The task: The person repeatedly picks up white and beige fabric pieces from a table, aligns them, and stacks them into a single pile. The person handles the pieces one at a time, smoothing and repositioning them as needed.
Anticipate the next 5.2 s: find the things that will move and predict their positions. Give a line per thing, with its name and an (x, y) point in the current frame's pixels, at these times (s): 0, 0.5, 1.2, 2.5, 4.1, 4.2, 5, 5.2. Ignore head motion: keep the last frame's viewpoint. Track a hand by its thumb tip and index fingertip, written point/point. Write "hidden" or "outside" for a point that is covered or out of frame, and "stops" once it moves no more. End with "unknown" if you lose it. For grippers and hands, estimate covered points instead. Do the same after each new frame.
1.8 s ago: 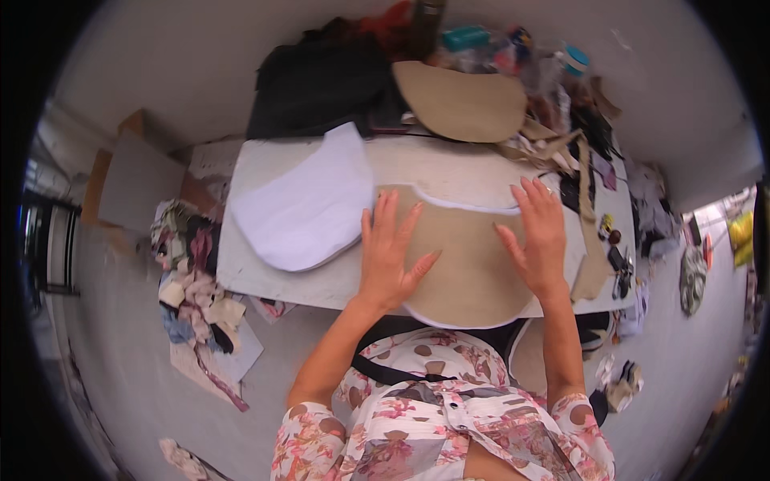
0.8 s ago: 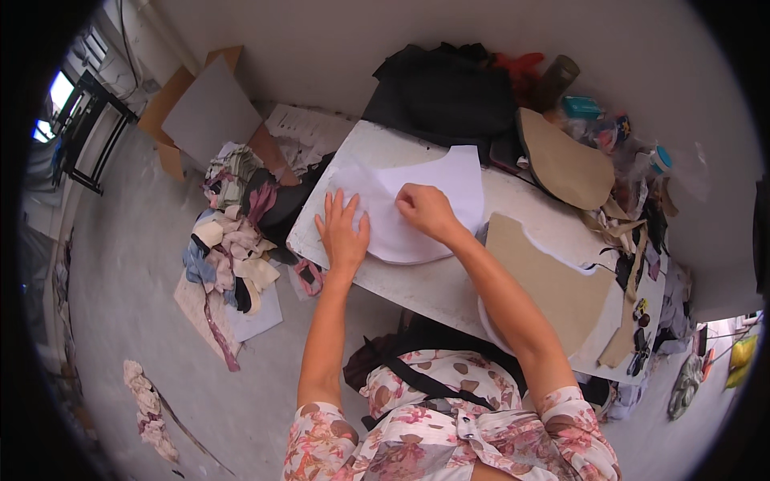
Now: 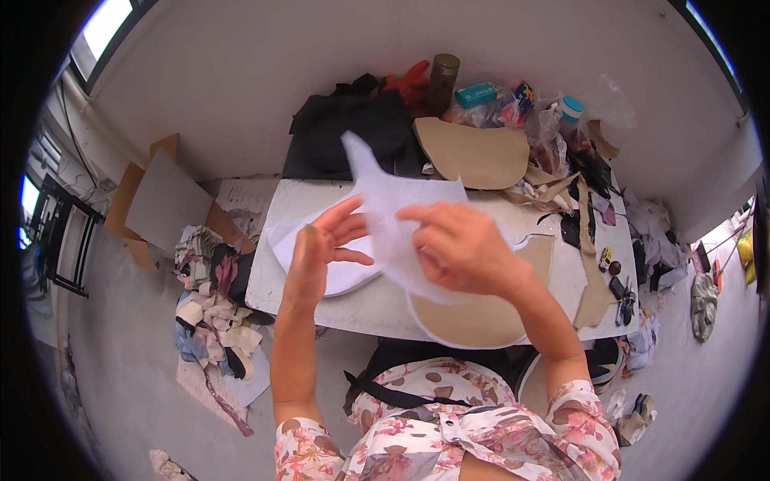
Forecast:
white fabric piece: (403, 231) (407, 286) (474, 311) (477, 292) (474, 286) stops
beige fabric piece: (475, 154) (475, 154) (475, 154) (475, 154) (455, 172) (454, 171) (493, 272) (488, 290)
left hand: (328, 218)/(365, 203) (352, 255)/(363, 243) (399, 255)/(404, 256) (453, 290)/(451, 249) (435, 146)/(434, 136) (431, 145)/(431, 134) (377, 212)/(391, 205) (384, 234)/(398, 230)
right hand: (427, 253)/(429, 246) (457, 264)/(452, 251) (552, 279)/(554, 277) (498, 290)/(508, 249) (475, 162)/(467, 151) (485, 164)/(479, 153) (592, 237)/(577, 227) (581, 258)/(567, 250)

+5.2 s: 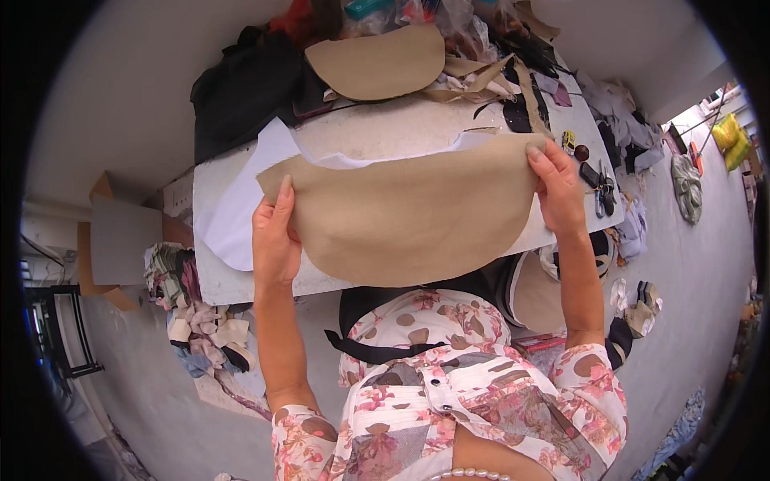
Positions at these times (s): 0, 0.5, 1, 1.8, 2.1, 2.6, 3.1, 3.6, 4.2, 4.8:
beige fabric piece: (409, 216) (411, 216) (411, 216) (390, 211) stops
white fabric piece: (241, 216) (241, 216) (241, 216) (241, 216) (241, 216) (259, 214) (313, 65) (311, 191) (301, 280) (413, 236)
left hand: (282, 186)/(297, 175) (325, 179)/(321, 186) (318, 182)/(300, 171) (379, 213)/(355, 171) (237, 248)/(237, 236) (229, 244)/(215, 233) (239, 245)/(219, 234) (217, 237)/(252, 190) (231, 303)/(234, 290) (317, 192)/(323, 196)
right hand: (531, 148)/(511, 142) (491, 158)/(499, 162) (488, 156)/(502, 134) (437, 175)/(435, 139) (261, 231)/(264, 216) (258, 218)/(260, 217) (372, 17)/(346, 17) (322, 241)/(322, 236) (418, 212)/(418, 199) (499, 173)/(502, 175)

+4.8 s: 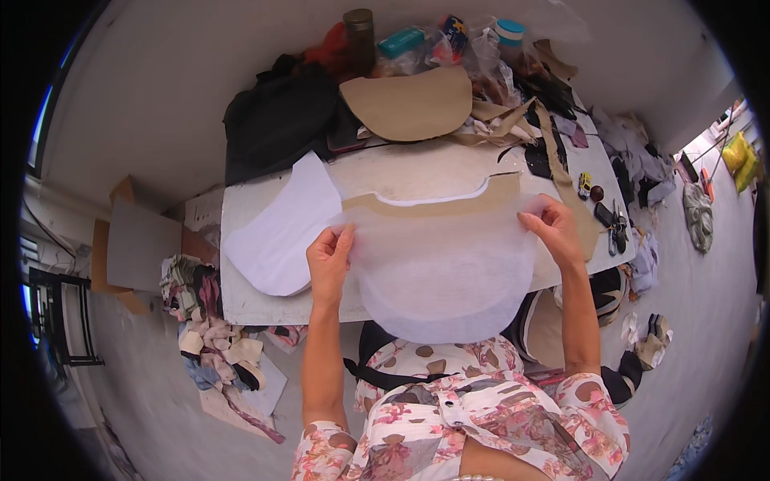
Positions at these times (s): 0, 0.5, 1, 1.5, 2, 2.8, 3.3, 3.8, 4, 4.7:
white fabric piece: (439, 274) (435, 256) (435, 254) (435, 257) (435, 257) (435, 257) (435, 257) (435, 257) (435, 257) hidden
beige fabric piece: (409, 106) (409, 106) (409, 106) (409, 106) (407, 102) (398, 144) (387, 140) (437, 256) stops
left hand: (350, 228)/(354, 232) (353, 214)/(346, 222) (399, 238)/(382, 201) (411, 252)/(397, 208) (313, 202)/(317, 188) (352, 122)/(352, 118) (280, 136)/(284, 121) (312, 222)/(324, 208) (336, 219)/(346, 213) (355, 218)/(349, 218)
right hand: (519, 217)/(522, 219) (504, 198)/(517, 202) (469, 240)/(473, 192) (513, 216)/(502, 180) (395, 128)/(403, 118) (381, 132)/(371, 117) (482, 117)/(480, 108) (546, 187)/(531, 171) (529, 195)/(518, 185) (503, 197)/(515, 194)

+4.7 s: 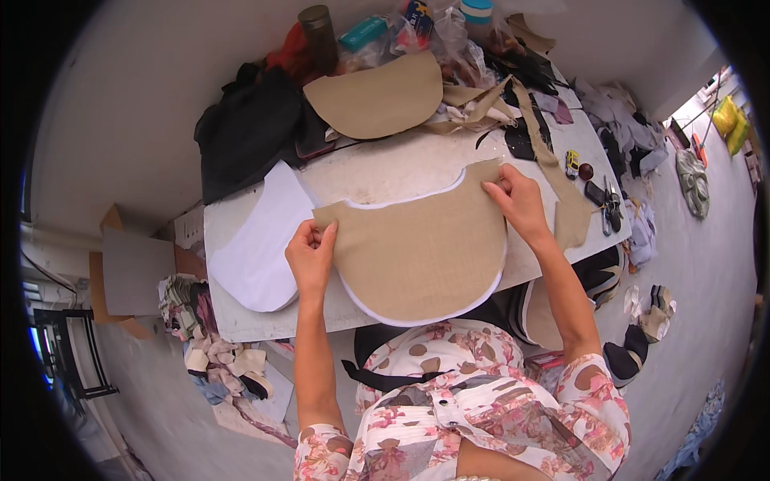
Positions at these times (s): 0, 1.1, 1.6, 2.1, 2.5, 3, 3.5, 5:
white fabric piece: (261, 247) (261, 247) (261, 247) (261, 247) (261, 247) (261, 247) (272, 250) (294, 270)
left hand: (332, 225)/(326, 225) (310, 218)/(305, 207) (404, 256)/(380, 210) (420, 265)/(394, 212) (443, 297)/(428, 237) (227, 297)/(226, 283) (225, 296)/(225, 286) (266, 281)/(257, 273)
right hand: (484, 186)/(497, 182) (478, 239)/(459, 237) (442, 251)/(441, 199) (451, 245)/(451, 195) (458, 240)/(455, 194) (367, 200)/(362, 191) (266, 269)/(265, 265) (301, 273)/(257, 238)

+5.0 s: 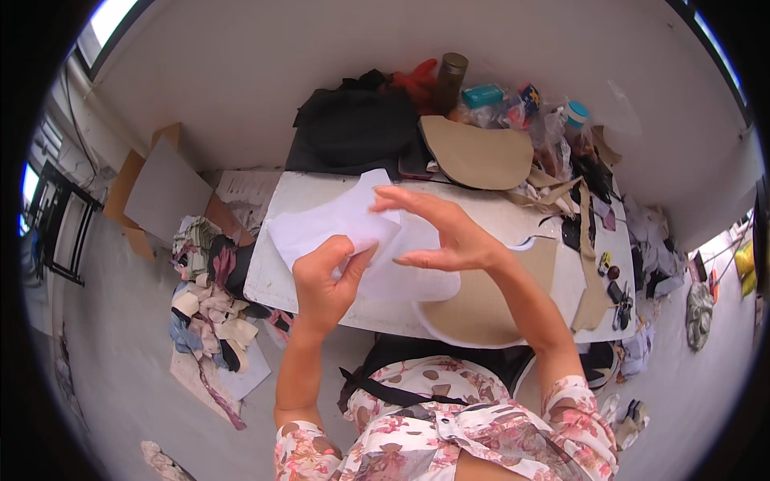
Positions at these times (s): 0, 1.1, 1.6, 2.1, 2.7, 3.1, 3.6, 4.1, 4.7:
white fabric piece: (391, 255) (462, 331) (473, 294) (475, 294) (479, 293) (474, 290) stops
beige fabric piece: (479, 155) (479, 155) (479, 155) (479, 155) (479, 155) (479, 155) (478, 155) (446, 188) (469, 168)
left hand: (365, 253)/(362, 242) (376, 277)/(370, 273) (408, 245)/(400, 250) (406, 243)/(398, 248) (454, 287)/(451, 247) (454, 293)/(453, 248) (401, 193)/(408, 191) (420, 147)/(422, 153) (398, 136)/(400, 132)
right hand: (401, 259)/(382, 213) (545, 291)/(549, 284) (539, 260)/(547, 247) (538, 259)/(554, 239) (506, 284)/(522, 245) (509, 274)/(522, 237) (446, 152)/(450, 150) (447, 173)/(442, 160) (535, 174)/(534, 164)

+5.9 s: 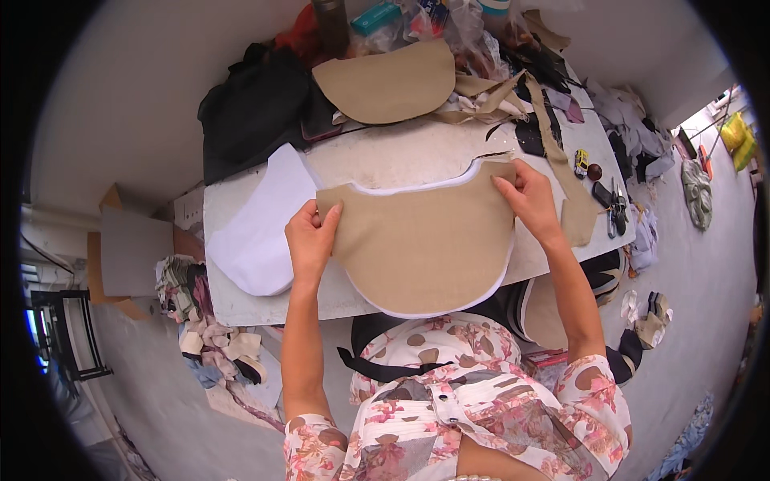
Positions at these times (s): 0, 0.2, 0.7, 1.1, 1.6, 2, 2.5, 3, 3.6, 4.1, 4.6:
beige fabric piece: (421, 248) (423, 247) (418, 246) (422, 244) (424, 243) (426, 246) (399, 248) stops
white fabric piece: (261, 232) (261, 232) (261, 232) (261, 232) (261, 232) (261, 232) (261, 232) (272, 225) (266, 236) (340, 110) (318, 261)
left hand: (337, 205)/(336, 210) (335, 203)/(331, 203) (321, 202)/(304, 185) (327, 221)/(322, 210) (327, 220)/(321, 209) (407, 241)/(392, 197) (399, 241)/(374, 200) (212, 294)/(212, 281) (254, 263)/(235, 252) (230, 253)/(221, 239) (274, 244)/(278, 230)
right hand: (495, 179)/(502, 181) (494, 177)/(507, 180) (493, 186)/(496, 158) (497, 244)/(476, 249) (501, 257)/(500, 256) (449, 239)/(451, 185) (449, 218)/(448, 180) (261, 257)/(260, 248) (261, 203)/(265, 204) (347, 85)/(336, 87) (311, 260)/(268, 224)

